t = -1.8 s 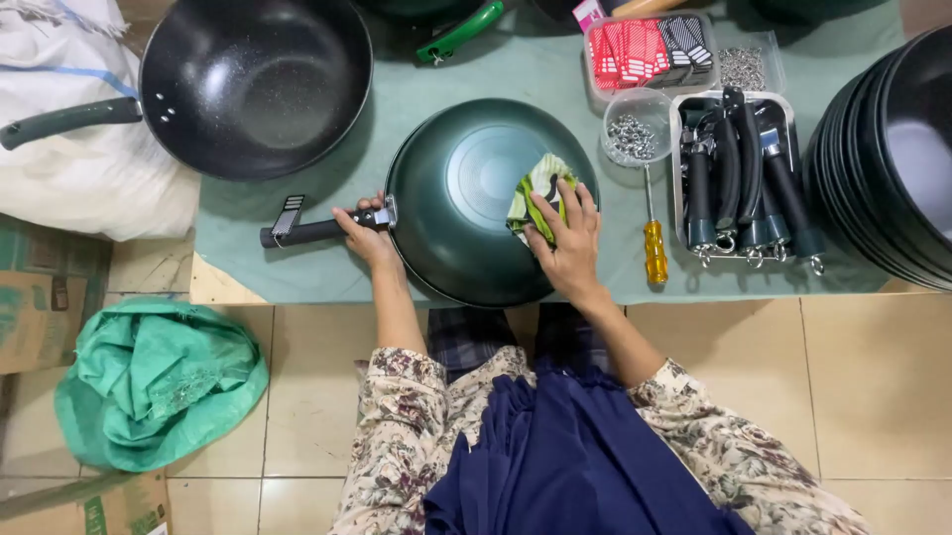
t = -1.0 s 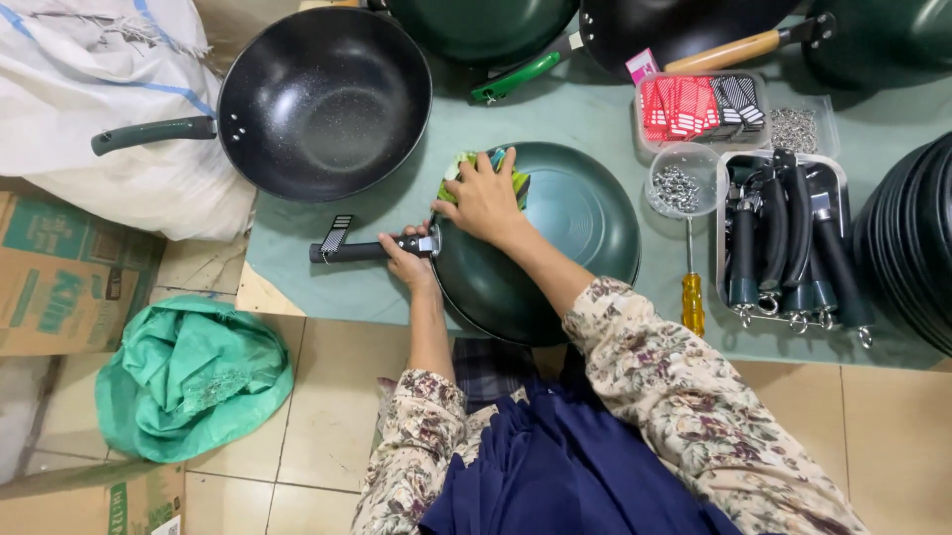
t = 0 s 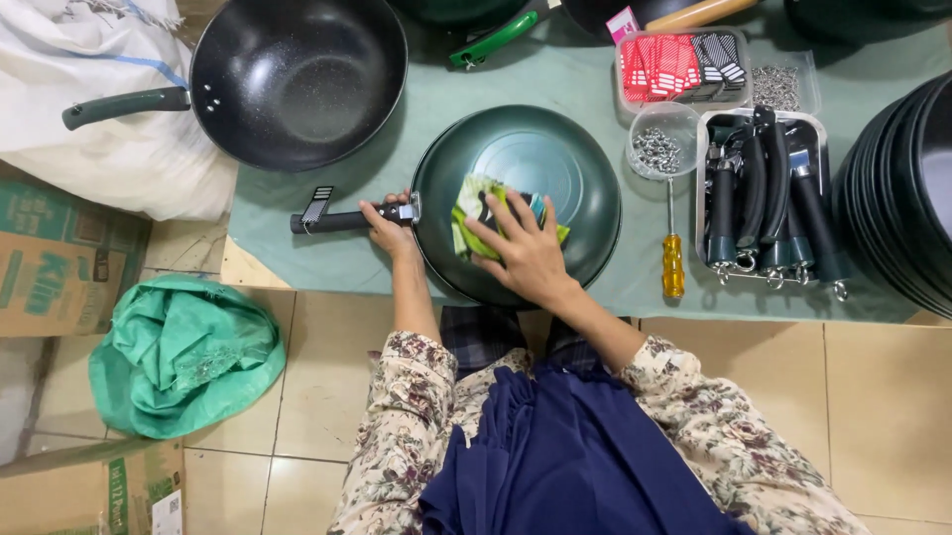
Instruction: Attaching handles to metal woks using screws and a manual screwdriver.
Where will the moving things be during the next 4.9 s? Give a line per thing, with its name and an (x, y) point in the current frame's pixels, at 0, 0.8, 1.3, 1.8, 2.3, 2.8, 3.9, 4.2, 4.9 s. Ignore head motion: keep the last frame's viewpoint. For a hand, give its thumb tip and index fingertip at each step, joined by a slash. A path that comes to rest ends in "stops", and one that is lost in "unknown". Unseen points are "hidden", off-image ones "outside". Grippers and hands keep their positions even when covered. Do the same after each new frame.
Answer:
green patterned cloth: (494, 217) (586, 214) (451, 180) (556, 119) (465, 222) (366, 204) (507, 171) (517, 270) (551, 127)
left hand: (361, 199)/(380, 202) (361, 201)/(381, 202) (361, 205)/(381, 205) (360, 203)/(380, 204) (356, 209)/(379, 203) (327, 228)/(367, 191) (342, 218)/(374, 192) (350, 212)/(377, 193) (351, 211)/(374, 193)
right hand: (470, 258)/(465, 222) (569, 242)/(585, 211) (424, 217)/(422, 189) (544, 117)/(561, 109) (443, 258)/(436, 227) (351, 229)/(332, 210) (493, 207)/(490, 177) (502, 304)/(493, 278) (519, 135)/(542, 114)

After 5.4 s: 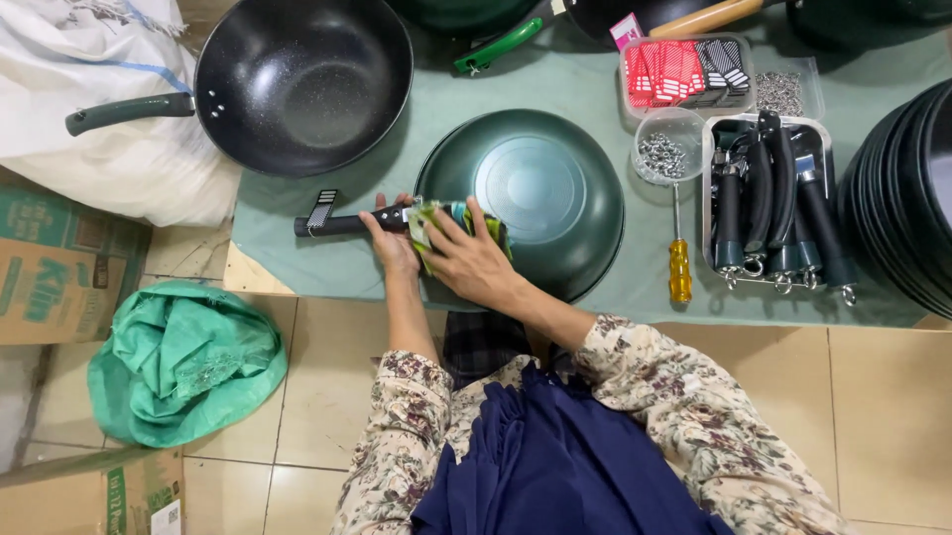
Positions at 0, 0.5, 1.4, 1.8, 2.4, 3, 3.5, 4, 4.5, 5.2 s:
green wok with attached handle: (519, 207) (518, 209) (518, 211) (521, 186) (531, 163) (533, 214) stops
green patterned cloth: (449, 232) (594, 230) (470, 113) (565, 71) (640, 108) (584, 302) (507, 164) (575, 245) (494, 100) (606, 231)
left hand: (359, 216)/(382, 193) (369, 206)/(383, 193) (372, 204)/(383, 210) (360, 193)/(375, 196) (335, 154)/(361, 155) (345, 194)/(371, 182) (349, 197)/(374, 185) (351, 199)/(376, 186) stops
right hand: (426, 264)/(422, 248) (583, 261)/(585, 236) (454, 115)/(458, 112) (563, 66)/(570, 78) (657, 80)/(654, 105) (570, 309)/(575, 297) (499, 197)/(492, 157) (575, 276)/(560, 250) (486, 138)/(471, 98) (623, 250)/(599, 239)

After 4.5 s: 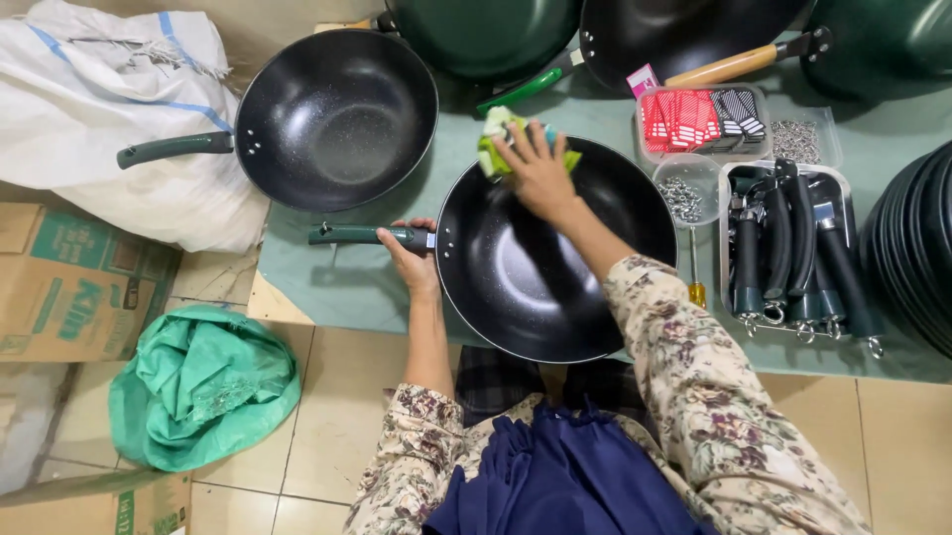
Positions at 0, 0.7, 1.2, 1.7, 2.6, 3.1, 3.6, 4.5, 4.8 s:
green wok with attached handle: (556, 250) (554, 247) (555, 247) (498, 231) (330, 114) (339, 113) (333, 122) stops
green patterned cloth: (513, 143) (620, 274) (659, 309) (613, 288) (424, 125) (417, 125) (413, 117) (471, 138) (558, 187)
left hand: (379, 232)/(404, 222) (377, 234)/(403, 223) (379, 234)/(396, 230) (290, 258)/(303, 242) (233, 147)/(172, 156) (266, 183)/(235, 168) (269, 194)/(236, 179) (279, 195)/(243, 183) (344, 191)/(304, 170)
right hand: (504, 177)/(492, 141) (638, 290)/(614, 278) (628, 310)/(645, 312) (598, 290)/(604, 305) (424, 131)/(433, 140) (416, 134)/(424, 129) (410, 129)/(427, 124) (479, 139)/(487, 138) (552, 184)/(574, 171)

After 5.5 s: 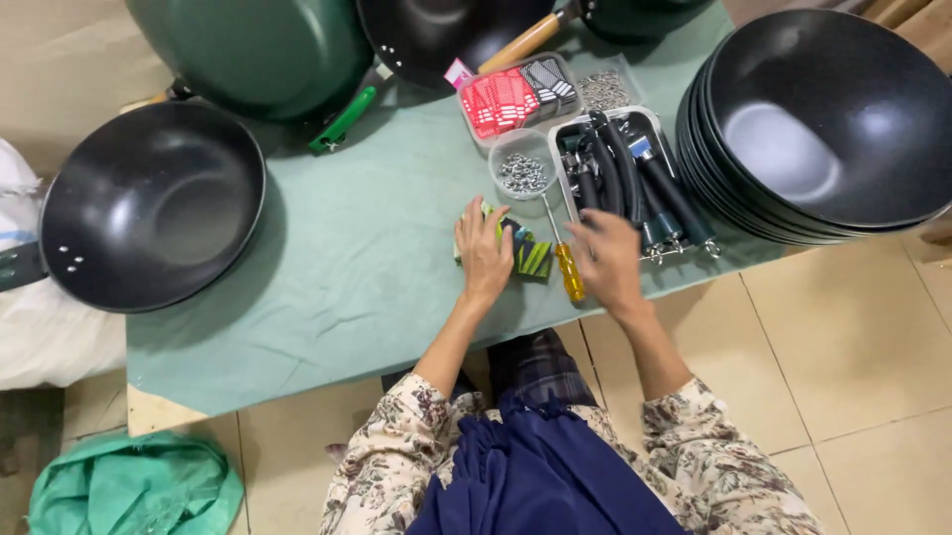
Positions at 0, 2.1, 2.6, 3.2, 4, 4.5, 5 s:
green patterned cloth: (509, 245) (482, 243) stops
green wok without handle: (836, 119) (746, 84) (515, 146) (434, 171) (377, 259) (371, 255) (399, 215)
left hand: (508, 229)/(506, 209) (620, 150)/(622, 128) (457, 259)/(425, 248) (488, 277)/(499, 264) (454, 334)/(469, 327) (389, 346)/(400, 350) (325, 279)/(331, 280)
right hand: (571, 239)/(565, 225) (881, 145)/(883, 144) (622, 147)/(610, 88) (367, 180)/(327, 132) (316, 346)/(304, 346) (489, 250)/(487, 233) (481, 276)/(477, 277)

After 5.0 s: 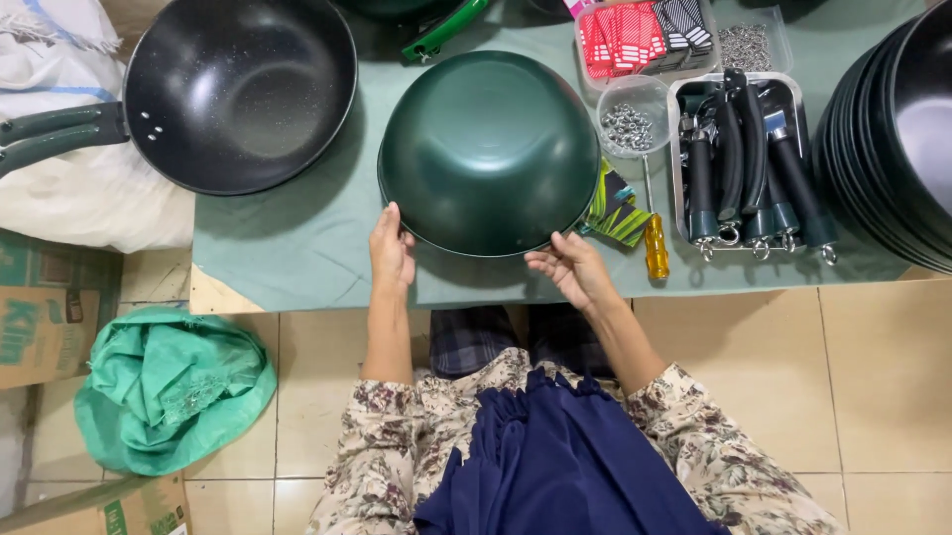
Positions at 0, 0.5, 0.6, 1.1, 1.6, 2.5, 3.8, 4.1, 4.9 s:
green patterned cloth: (614, 207) (614, 207) (614, 207) (590, 190) (592, 202) (542, 248) (542, 252) (502, 260) (503, 262)
green wok without handle: (488, 153) (489, 145) (487, 142) (485, 132) (483, 125) (486, 127) (485, 121) (482, 128) (480, 138)
left hand: (395, 206)/(400, 208) (461, 242)/(440, 228) (461, 242)/(445, 228) (461, 231)/(461, 229) (458, 216)/(459, 214) (460, 219)/(462, 221) (462, 218)/(464, 220) (458, 226)/(458, 228) (460, 241)/(453, 236)
right hand: (557, 237)/(552, 237) (531, 235)/(525, 239) (537, 240)/(530, 242) (588, 220)/(588, 188) (584, 214)/(588, 225) (536, 261)/(532, 236) (543, 261)/(561, 234) (503, 245)/(519, 238) (510, 251)/(526, 245)

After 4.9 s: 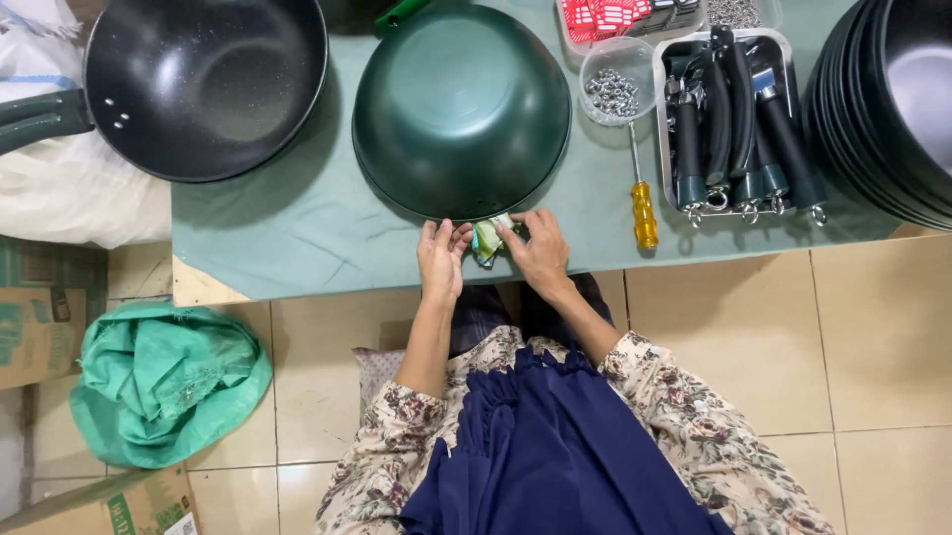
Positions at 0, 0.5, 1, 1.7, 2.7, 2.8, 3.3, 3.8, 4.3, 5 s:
black wok handle with metal bracket: (739, 103) (739, 103) (739, 103) (745, 112) (467, 119) stops
left hand: (446, 220)/(439, 216) (504, 227)/(497, 212) (671, 179)/(682, 164) (707, 176)/(712, 148) (468, 140)/(465, 113) (468, 138)/(465, 112) (466, 129)/(462, 100) (606, 94)/(622, 80) (591, 81)/(590, 84) (592, 71)/(589, 76)
right hand: (496, 228)/(513, 221) (564, 216)/(561, 211) (728, 160)/(728, 148) (760, 136)/(764, 119) (490, 158)/(488, 135) (492, 158)/(488, 137) (528, 159)/(523, 141) (639, 90)/(629, 83) (614, 86)/(608, 87) (611, 76)/(609, 74)

